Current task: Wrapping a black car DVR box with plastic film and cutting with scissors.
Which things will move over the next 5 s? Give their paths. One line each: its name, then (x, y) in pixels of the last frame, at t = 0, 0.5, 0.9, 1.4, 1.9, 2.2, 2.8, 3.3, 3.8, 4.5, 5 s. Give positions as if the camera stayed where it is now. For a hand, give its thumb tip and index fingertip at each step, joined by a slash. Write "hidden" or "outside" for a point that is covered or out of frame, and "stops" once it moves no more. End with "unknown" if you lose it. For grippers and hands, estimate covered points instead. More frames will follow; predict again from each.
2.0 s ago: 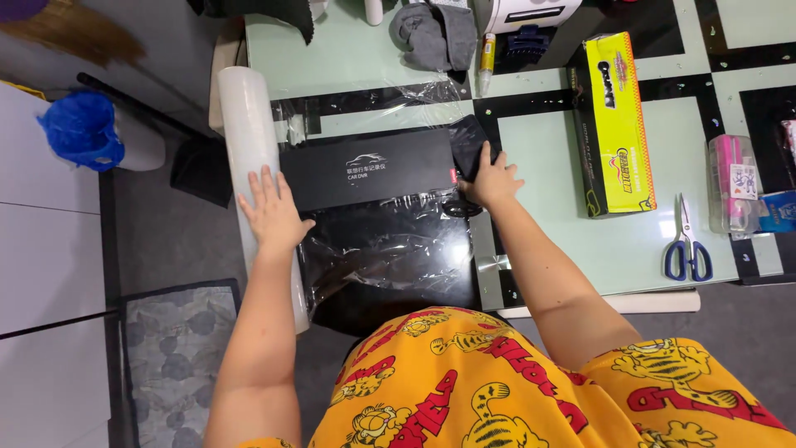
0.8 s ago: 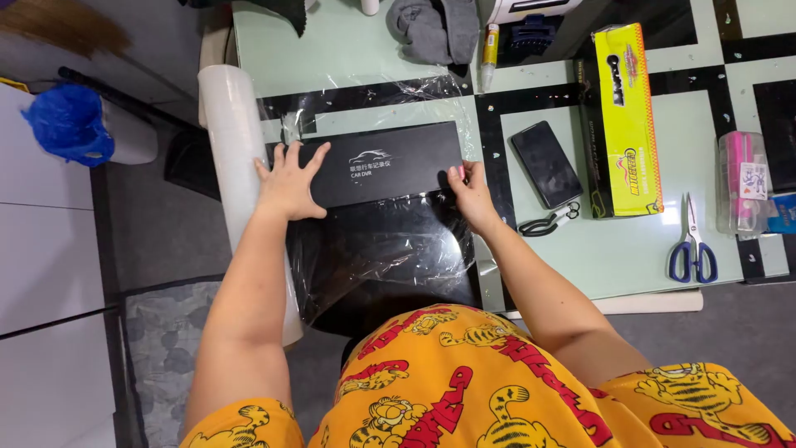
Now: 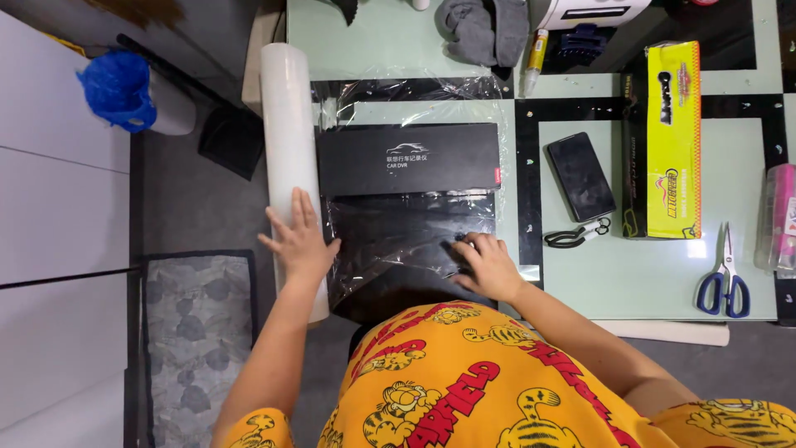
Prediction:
roll of clear stretch film: (294, 182) (272, 187) (257, 195) (252, 191) (250, 187) (255, 186) (250, 197) (247, 203) (250, 206) (245, 203) (243, 202)
blue-handled scissors: (725, 274) (725, 274) (725, 274) (725, 274) (708, 267) (678, 277) (356, 368) (295, 339) (295, 318) (284, 284) (286, 247)
left hand: (340, 244)/(303, 189) (295, 248)/(238, 201) (261, 244)/(231, 207) (279, 244)/(225, 203) (275, 247)/(213, 201) (277, 248)/(217, 199) (265, 250)/(227, 209) (262, 251)/(230, 211) (264, 252)/(232, 212) (257, 251)/(230, 211) (254, 252)/(230, 213)
right hand: (456, 274)/(459, 244) (479, 275)/(459, 267) (474, 272)/(459, 267) (524, 255)/(522, 245) (670, 287)/(704, 292) (654, 285)/(685, 292) (350, 388)/(357, 362) (283, 347)/(300, 331) (285, 321)/(298, 317) (272, 280)/(292, 281) (273, 242)/(292, 247)

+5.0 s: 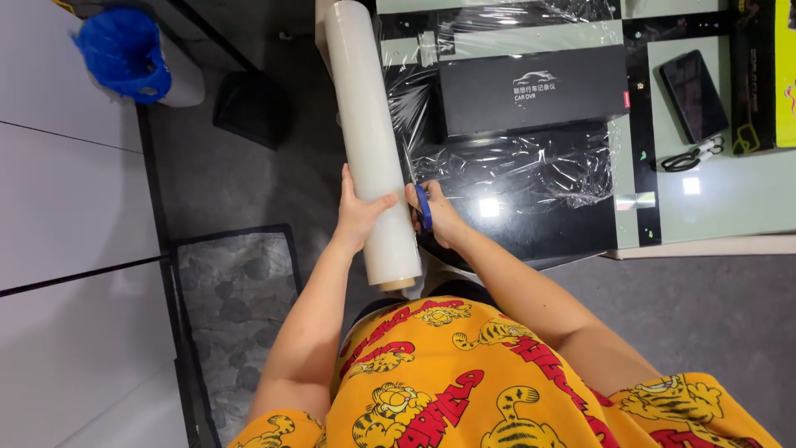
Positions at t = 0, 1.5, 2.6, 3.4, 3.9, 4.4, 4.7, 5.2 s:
roll of clear stretch film: (372, 146) (364, 151) (366, 173) (331, 177) (335, 145) (350, 136) (349, 138) (344, 133)
blue-handled scissors: (418, 192) (399, 118) (375, 35) (419, 173) (460, 209) (502, 253) (444, 178) (439, 146)
left hand: (393, 197)/(347, 162) (380, 202)/(347, 165) (385, 220)/(344, 186) (307, 158)/(329, 155) (324, 137)/(336, 130) (329, 129)/(348, 124) (316, 123)/(336, 128) (340, 118)/(316, 128)
right hand: (406, 186)/(412, 194) (392, 114)/(399, 135) (358, 16)/(373, 40) (425, 192)/(425, 194) (479, 237)/(475, 230) (521, 269)/(515, 262) (455, 209)/(453, 194) (452, 167)/(444, 149)

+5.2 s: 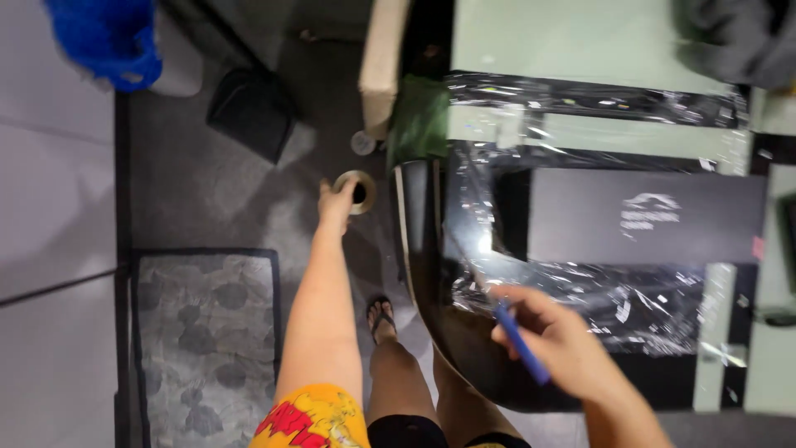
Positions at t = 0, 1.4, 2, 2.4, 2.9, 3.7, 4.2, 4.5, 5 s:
blue-handled scissors: (501, 314) (793, 180) stops
sheet of clear plastic film: (597, 212) (559, 236) (577, 246) (590, 248) (650, 269) (659, 248) (674, 258) (685, 259) (689, 261)
left hand: (355, 177)/(322, 177) (454, 307)/(445, 315) (452, 352)/(444, 349) (453, 380)/(457, 369) (518, 394)/(509, 390) (539, 324)/(539, 319) (598, 360)/(593, 352) (610, 369)/(603, 377) (630, 365)/(620, 374)
right hand: (507, 327)/(496, 290) (662, 330)/(663, 336) (684, 363)/(674, 359) (703, 401)/(698, 384) outside outside outside outside outside

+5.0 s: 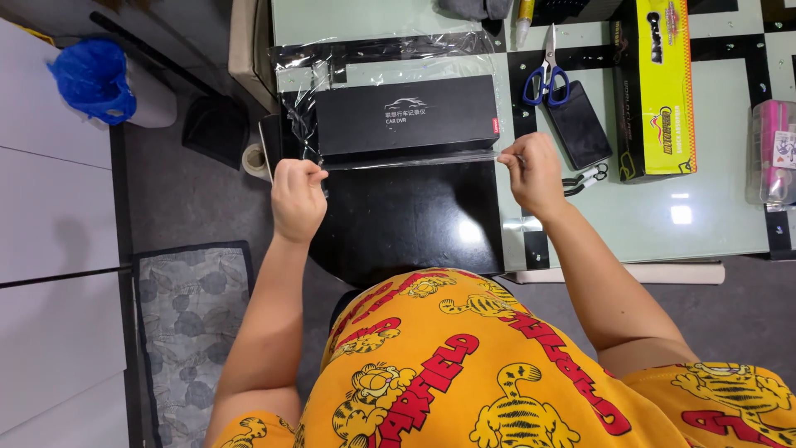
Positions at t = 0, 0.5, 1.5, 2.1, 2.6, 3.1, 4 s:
sheet of clear plastic film: (400, 115) (400, 102) (399, 96) (404, 102) (401, 110) (397, 114) (396, 102)
left hand: (324, 164)/(314, 168) (329, 137)/(312, 123) (318, 85)/(318, 86) (317, 89)/(318, 94) (313, 95)/(319, 103) (315, 108)/(320, 116) (280, 94)/(289, 84)
right hand: (497, 154)/(510, 155) (485, 142)/(502, 119) (483, 65)/(491, 62) (492, 61)/(495, 68) (488, 68)/(488, 78) (481, 90)/(479, 90) (502, 81)/(493, 93)

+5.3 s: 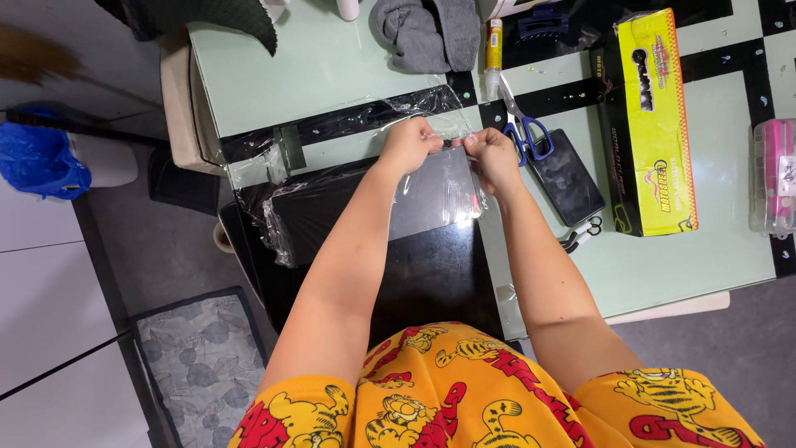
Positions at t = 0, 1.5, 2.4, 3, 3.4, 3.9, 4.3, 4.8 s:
sheet of clear plastic film: (367, 172) (359, 173) (365, 172) (366, 170) (368, 169) (367, 174) (379, 219) (384, 231)
left hand: (441, 143)/(430, 138) (454, 157)/(434, 156) (351, 205)/(314, 168) (270, 184)/(282, 202) (268, 187)/(277, 198) (244, 206)/(247, 210) (307, 344)/(306, 335) (313, 366)/(314, 361)
right hand: (467, 136)/(469, 138) (458, 125)/(461, 122) (444, 142)/(447, 150) (455, 125)/(469, 142) (469, 122)/(457, 137) (498, 129)/(495, 149) (498, 276)/(506, 267) (508, 324)/(500, 308)

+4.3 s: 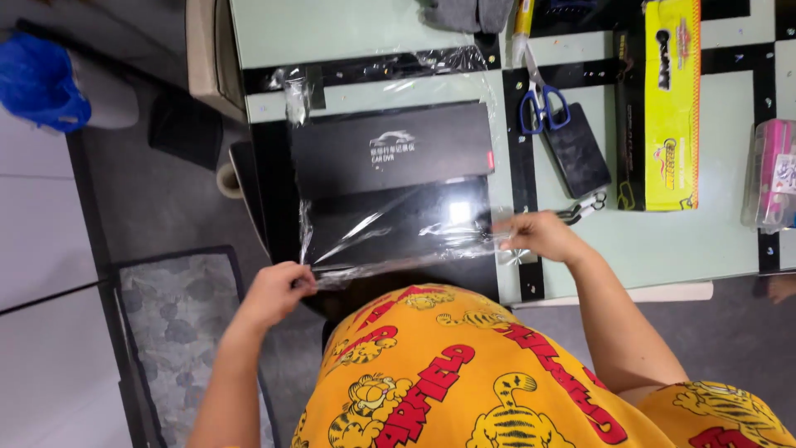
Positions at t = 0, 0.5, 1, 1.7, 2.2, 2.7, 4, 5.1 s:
black car DVR box: (393, 151) (393, 151) (393, 151) (392, 183) (403, 225) (405, 223) (397, 217) (397, 217)
sheet of clear plastic film: (396, 174) (398, 187) (396, 209) (396, 209) (393, 197) (394, 204) (391, 219) (390, 195)
left hand: (311, 289)/(310, 280) (313, 314)/(315, 309) (326, 268)/(316, 258) (339, 264)/(302, 229) (314, 261)/(305, 264) (311, 269)/(305, 268) (319, 321)/(304, 318) (293, 246)/(292, 250)
right hand: (505, 243)/(514, 235) (508, 291)/(502, 276) (441, 201)/(442, 121) (417, 229)/(373, 155) (425, 269)/(379, 207) (422, 273)/(384, 203) (474, 270)/(478, 262) (476, 248)/(490, 221)

